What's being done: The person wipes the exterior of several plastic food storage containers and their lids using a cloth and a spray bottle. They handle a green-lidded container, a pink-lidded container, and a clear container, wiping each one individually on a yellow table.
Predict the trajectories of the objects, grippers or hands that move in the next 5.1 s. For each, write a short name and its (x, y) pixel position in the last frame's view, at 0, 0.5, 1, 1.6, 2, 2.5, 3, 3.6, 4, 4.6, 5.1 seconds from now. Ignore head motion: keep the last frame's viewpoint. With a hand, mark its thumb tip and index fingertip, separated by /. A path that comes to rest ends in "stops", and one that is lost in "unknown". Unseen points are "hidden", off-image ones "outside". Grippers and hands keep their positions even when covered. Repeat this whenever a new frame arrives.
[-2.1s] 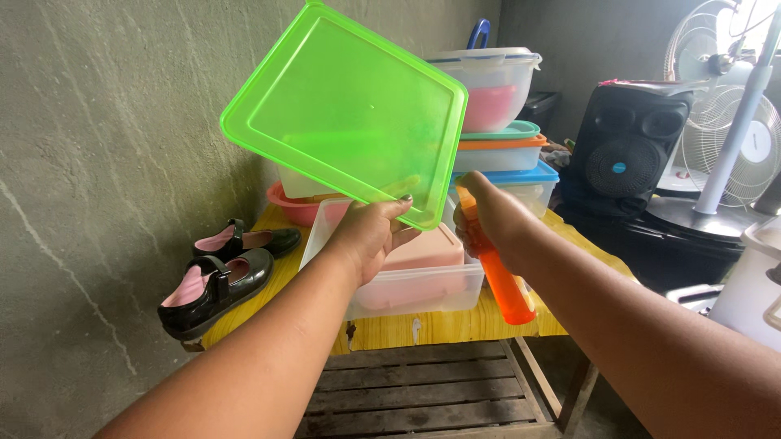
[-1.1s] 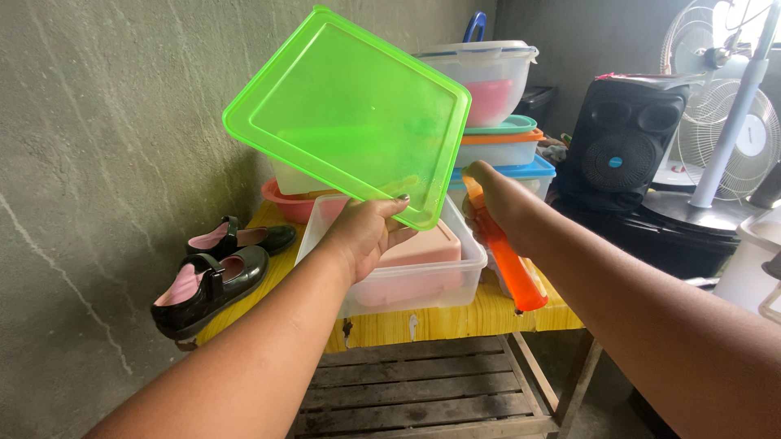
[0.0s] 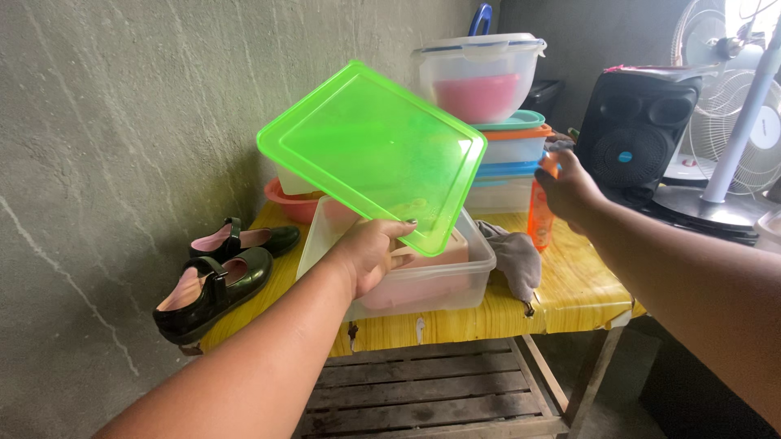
translucent green plastic lid: (373, 154) (378, 158) (379, 162) (374, 148) (371, 144) (346, 106) (344, 106) (381, 157) (382, 154) (374, 151) (424, 187)
orange spray bottle: (542, 205) (561, 200) stops
grey cloth: (514, 259) (514, 259) (507, 240) (463, 227) (480, 222) (465, 237) (467, 250) (537, 123) (416, 180) (384, 189) (359, 161)
left hand: (412, 221)/(418, 212) (409, 222)/(418, 212) (406, 219)/(416, 206) (401, 210)/(411, 189) (394, 211)/(405, 189) (394, 195)/(400, 170) (396, 189)/(407, 172) (407, 220)/(425, 203) (409, 221)/(440, 206) (393, 223)/(419, 199) (402, 248)/(436, 224)
right hand: (535, 168)/(546, 158) (550, 195)/(586, 176) (505, 239)/(500, 241) (443, 193)/(438, 188) (451, 164)/(454, 193) (425, 184)/(429, 192) (437, 214)/(423, 210) outside (444, 164)/(435, 132) (421, 215)/(402, 186) (391, 187)/(371, 148)

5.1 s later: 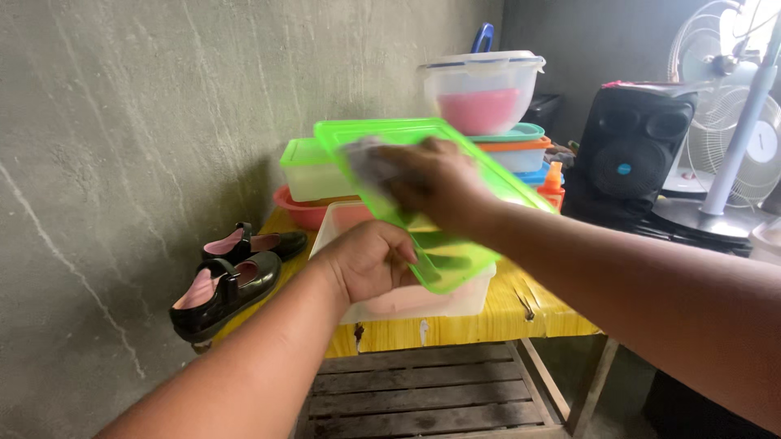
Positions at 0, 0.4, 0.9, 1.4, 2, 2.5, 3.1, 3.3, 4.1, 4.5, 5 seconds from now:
translucent green plastic lid: (433, 195) (437, 217) (440, 199) (430, 122) (407, 229) (405, 255) (395, 252) (384, 252) (414, 243) (438, 243) (416, 252)
grey cloth: (376, 168) (374, 125) (474, 123) (539, 94) (559, 229) (523, 185) (436, 188) (419, 211) (344, 242) (358, 253) (436, 258)
left hand: (412, 250)/(444, 230) (418, 269)/(449, 252) (395, 268)/(429, 249) (310, 167)/(349, 223) (328, 233)/(340, 232) (382, 213)/(349, 197) (352, 189)/(363, 205) (317, 256)/(315, 289) (340, 267)/(354, 284) (351, 270)/(365, 275) (359, 272)/(371, 282)
right hand: (403, 194)/(386, 158) (393, 152)/(379, 124) (472, 131)/(487, 118) (540, 93)/(531, 67) (563, 208)/(555, 185) (540, 169)/(537, 140) (427, 197)/(438, 133) (421, 216)/(425, 186) (345, 269)/(346, 215) (362, 290)/(360, 227) (449, 296)/(414, 233)

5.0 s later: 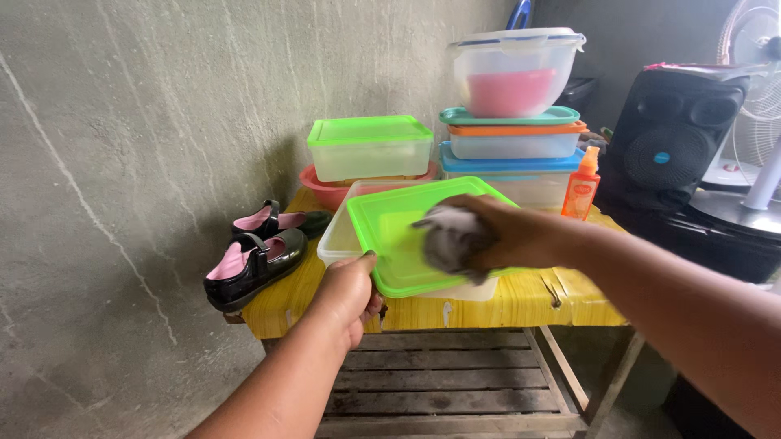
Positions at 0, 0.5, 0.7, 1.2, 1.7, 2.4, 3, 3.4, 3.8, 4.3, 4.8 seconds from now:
translucent green plastic lid: (430, 234) (425, 229) (416, 234) (463, 197) (448, 196) (431, 181) (443, 168) (387, 150) (361, 99) (401, 109) (380, 130)
grey cloth: (451, 239) (436, 247) (496, 232) (383, 194) (397, 196) (488, 127) (515, 128) (496, 219) (572, 190) (530, 176) (516, 185)
left hand: (372, 254)/(384, 264) (375, 268)/(389, 277) (379, 268)/(390, 276) (421, 270)/(424, 240) (404, 253)/(405, 215) (401, 257)/(413, 201) (399, 232)/(406, 190) (351, 211)/(348, 180) (323, 186)/(316, 157) (357, 163)/(393, 157) (416, 219)/(426, 208)
right hand: (464, 278)/(428, 213) (455, 279)/(426, 212) (494, 247)/(487, 187) (398, 228)/(368, 162) (395, 186)/(384, 141) (485, 98)/(496, 81) (504, 96)/(518, 89) (503, 188)/(511, 175) (584, 154)/(568, 154) (523, 148)/(515, 138) (510, 156)/(502, 147)

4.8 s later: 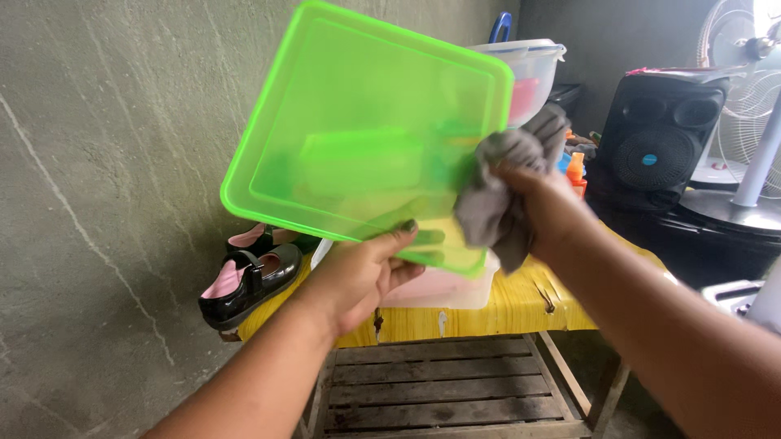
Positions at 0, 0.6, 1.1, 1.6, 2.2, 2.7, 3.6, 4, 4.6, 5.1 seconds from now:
translucent green plastic lid: (372, 140) (386, 187) (433, 208) (413, 198) (365, 175) (447, 170) (543, 151) (516, 128) (417, 219) (460, 227)
grey cloth: (506, 189) (551, 138) (543, 122) (401, 211) (418, 236) (577, 311) (578, 292) (568, 276) (585, 271) (367, 178)
left hand: (409, 225)/(419, 214) (349, 268)/(377, 245) (356, 249)/(382, 187) (347, 228)/(365, 163) (307, 210)/(326, 151) (409, 189)/(430, 152) (405, 213)/(414, 221) (362, 179)/(421, 224) (308, 183)/(346, 177) (366, 221)/(403, 190)
right hand: (499, 162)/(492, 153) (536, 130)/(522, 119) (526, 112)/(525, 99) (416, 255)/(407, 187) (427, 282)/(409, 217) (587, 220)/(536, 254) (573, 238)/(554, 245) (560, 229)/(549, 227) (571, 241)/(570, 193) (389, 221)/(384, 150)

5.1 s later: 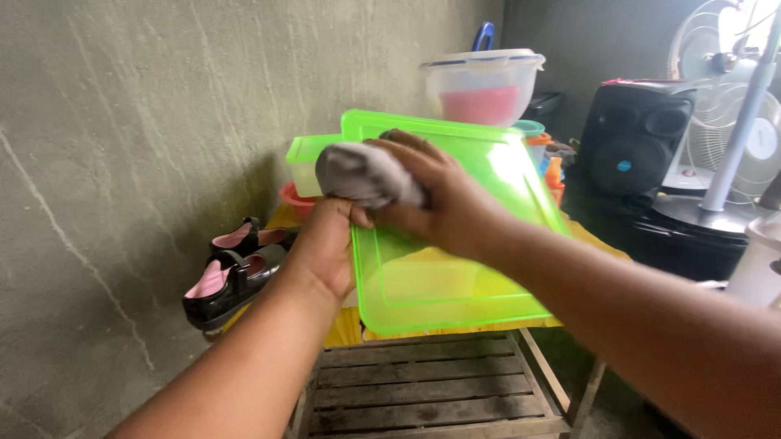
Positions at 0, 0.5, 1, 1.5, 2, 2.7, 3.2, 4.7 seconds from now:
translucent green plastic lid: (454, 226) (481, 239) (446, 231) (423, 218) (369, 170) (360, 159) (367, 173) (415, 220)
grey cloth: (366, 174) (354, 134) (453, 119) (476, 158) (416, 223) (414, 228) (442, 221) (534, 124)
left hand: (364, 217)/(400, 189) (387, 238)/(402, 185) (385, 178)/(417, 175) (342, 169)/(393, 169) (277, 149)/(328, 135) (273, 137)/(316, 124) (272, 152)/(320, 136) (340, 209)/(369, 172)
right hand: (386, 216)/(384, 148) (373, 170)/(392, 100) (447, 146)/(486, 107) (472, 168)/(508, 135) (422, 253)/(425, 205) (423, 260)/(423, 209) (448, 253)/(446, 200) (525, 127)/(555, 78)

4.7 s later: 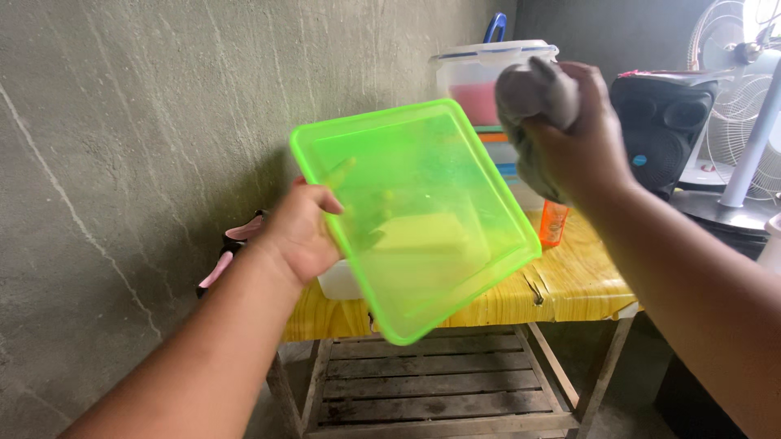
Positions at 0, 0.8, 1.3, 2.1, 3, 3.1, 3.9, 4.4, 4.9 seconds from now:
translucent green plastic lid: (415, 213) (446, 249) (452, 234) (377, 160) (357, 154) (361, 155) (395, 205) (383, 160) (545, 138)
grey cloth: (535, 116) (415, 139) (500, 125) (387, 231) (433, 215) (465, 181) (476, 165) (409, 292) (611, 326)
left hand: (340, 204)/(368, 166) (383, 240)/(401, 184) (372, 233)/(393, 170) (279, 131)/(349, 122) (260, 146)/(324, 127) (261, 147)/(330, 133) (301, 180)/(358, 177) (279, 171)/(327, 153) (425, 135)/(465, 127)
right hand: (525, 119)/(556, 68) (414, 160)/(423, 119) (496, 128)/(504, 84) (387, 261)/(385, 209) (438, 236)/(425, 211) (466, 195)/(454, 180) (475, 178)/(479, 138) (428, 320)/(403, 265) (615, 281)/(590, 264)

